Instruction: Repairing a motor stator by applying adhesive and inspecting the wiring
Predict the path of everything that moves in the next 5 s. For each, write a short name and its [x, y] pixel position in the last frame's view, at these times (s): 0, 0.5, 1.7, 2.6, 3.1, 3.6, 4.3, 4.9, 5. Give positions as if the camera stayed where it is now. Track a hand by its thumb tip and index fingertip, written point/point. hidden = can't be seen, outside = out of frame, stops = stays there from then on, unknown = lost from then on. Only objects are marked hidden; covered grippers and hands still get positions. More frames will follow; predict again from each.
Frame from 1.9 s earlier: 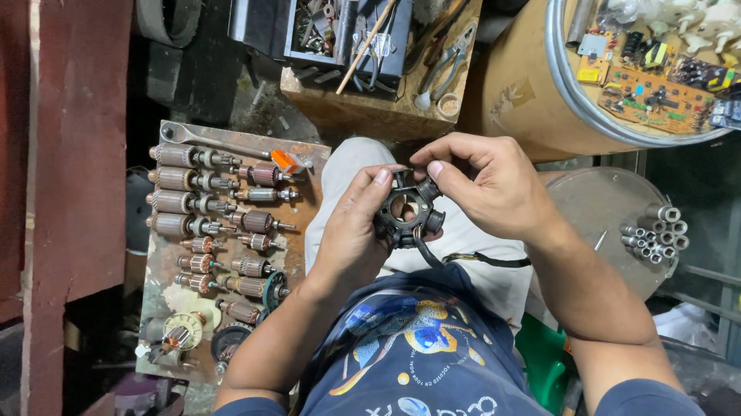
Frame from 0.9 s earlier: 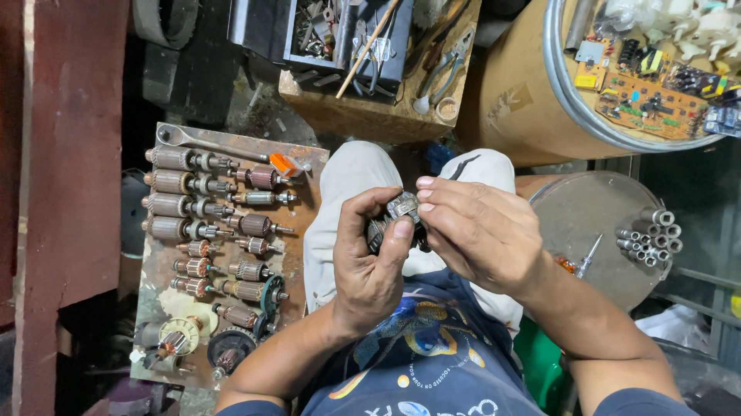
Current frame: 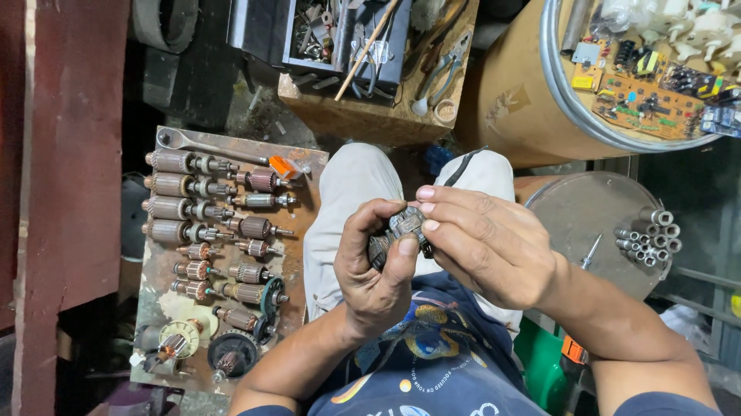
black motor stator with wire lead: [401, 236] [400, 234] [399, 236] [396, 230] [399, 228] [402, 231] [369, 203] [371, 179] [378, 176]
small white glue bottle: [419, 107] [419, 107] [419, 107] [419, 107] [419, 107] [419, 107] [419, 107] [434, 87] [444, 64]
left hand: [412, 239]/[396, 208] [405, 239]/[392, 207] [411, 243]/[397, 209] [405, 237]/[394, 206] [407, 234]/[397, 201] [408, 235]/[400, 204] [380, 212]/[356, 170] [384, 194]/[373, 154] [393, 195]/[379, 153]
right hand: [433, 243]/[422, 225] [434, 226]/[428, 216] [428, 232]/[419, 233] [432, 230]/[415, 229] [430, 221]/[421, 223] [434, 220]/[430, 214] [435, 125]/[448, 98] [443, 113]/[456, 102] [458, 110]/[473, 95]

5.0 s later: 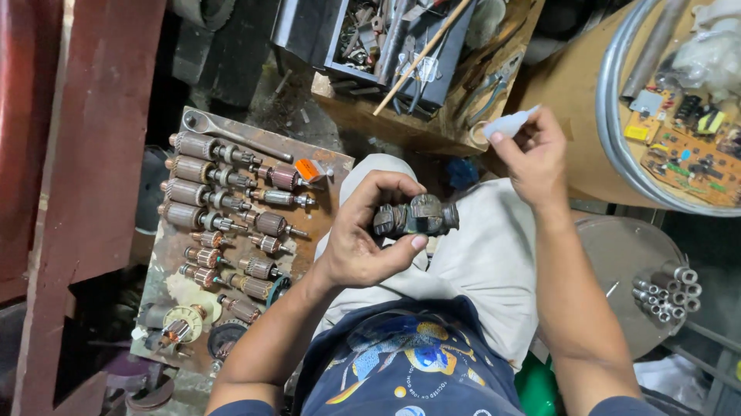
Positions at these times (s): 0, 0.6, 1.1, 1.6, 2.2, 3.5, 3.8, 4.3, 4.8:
black motor stator with wire lead: [415, 218] [455, 247] [450, 250] [451, 248] [451, 248] [447, 246] [446, 245] [447, 246] [453, 247]
small white glue bottle: [509, 124] [620, 362] [598, 381] [594, 359] [587, 348] [574, 315] [570, 309] [568, 300] [564, 290]
left hand: [427, 241]/[418, 194] [454, 270]/[462, 220] [451, 274]/[456, 223] [452, 272]/[456, 223] [453, 271]/[456, 222] [448, 267]/[451, 218] [447, 267]/[449, 217] [447, 267]/[450, 218] [453, 268]/[456, 219]
right hand: [493, 140]/[512, 127] [567, 291]/[586, 255] [558, 292]/[573, 259] [554, 290]/[569, 259] [555, 294]/[568, 260] [559, 293]/[574, 265] [556, 297]/[570, 265] [556, 294]/[571, 264] [557, 289]/[575, 260]

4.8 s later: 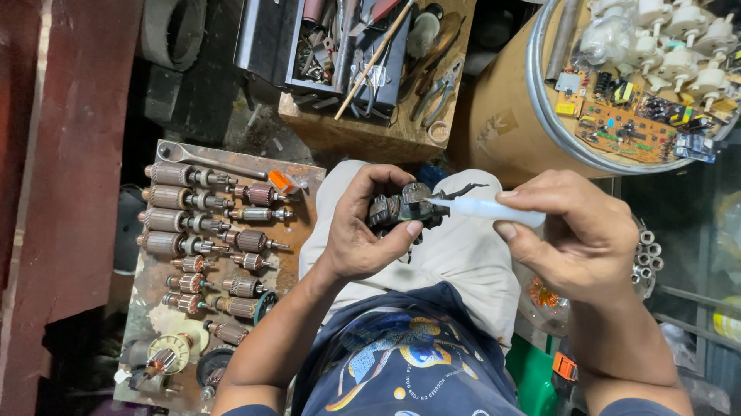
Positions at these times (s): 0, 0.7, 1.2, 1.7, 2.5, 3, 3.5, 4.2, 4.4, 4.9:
black motor stator with wire lead: [408, 208] [366, 193] [368, 170] [363, 168] [353, 161] [357, 174] [355, 184] [344, 175] stops
small white glue bottle: [493, 209] [420, 132] [416, 141] [416, 137] [412, 132] [408, 129] [408, 129] [408, 129] [408, 129] [415, 134]
left hand: [411, 228]/[406, 182] [360, 180]/[347, 158] [361, 155]/[353, 143] [357, 154]/[347, 143] [353, 151]/[337, 138] [361, 162]/[350, 144] [347, 173]/[341, 155] [337, 167]/[335, 147] stops
right hand: [504, 230]/[512, 198] [415, 141]/[424, 129] [420, 152]/[423, 140] [415, 147]/[424, 128] [390, 97]/[393, 90] [413, 108]/[412, 98] [417, 125]/[418, 112] [397, 98]/[397, 96] [400, 101]/[402, 97] [417, 145]/[423, 122]

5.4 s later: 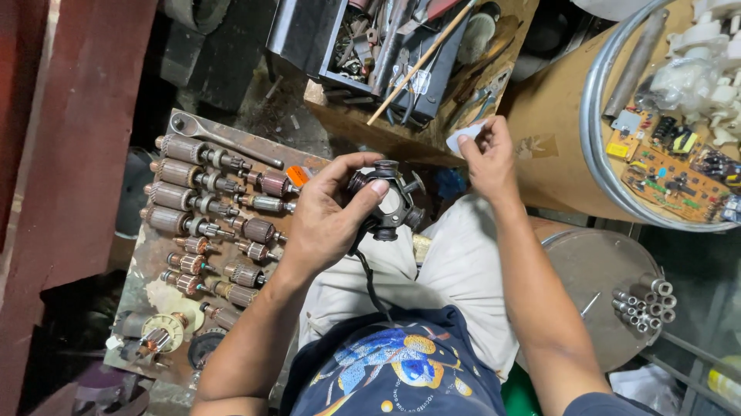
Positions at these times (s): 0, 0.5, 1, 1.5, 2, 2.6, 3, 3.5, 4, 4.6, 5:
black motor stator with wire lead: [386, 200] [410, 218] [416, 226] [419, 227] [418, 226] [419, 225] [419, 224] [421, 226] [421, 226] [422, 226] [404, 207]
small white glue bottle: [465, 138] [509, 197] [522, 215] [522, 215] [519, 215] [520, 214] [520, 213] [522, 210] [520, 212] [517, 209] [508, 148]
left hand: [382, 189]/[379, 160] [413, 206]/[410, 174] [421, 215]/[418, 184] [424, 214]/[421, 183] [423, 213]/[420, 183] [424, 213]/[423, 181] [427, 213]/[424, 181] [425, 214]/[423, 183] [424, 215]/[422, 184] [426, 217]/[422, 184] [402, 196]/[395, 167]
right hand: [463, 141]/[473, 129] [515, 210]/[521, 177] [523, 224]/[528, 200] [524, 222]/[527, 203] [523, 222]/[526, 203] [523, 221]/[527, 202] [524, 220]/[526, 203] [525, 217]/[528, 199] [523, 216]/[527, 200] [519, 215]/[524, 197] [494, 160]/[504, 139]

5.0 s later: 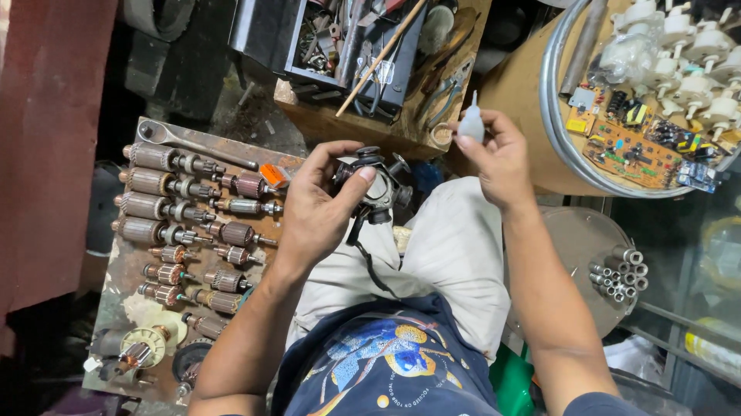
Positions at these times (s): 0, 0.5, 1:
black motor stator with wire lead: [373, 185] [344, 168] [346, 165]
small white glue bottle: [471, 125] [410, 133] [407, 133]
left hand: [369, 174]/[361, 147] [336, 160]/[322, 139] [335, 155]/[322, 138]
right hand: [460, 139]/[468, 118] [414, 140]/[415, 132] [407, 136]/[416, 131]

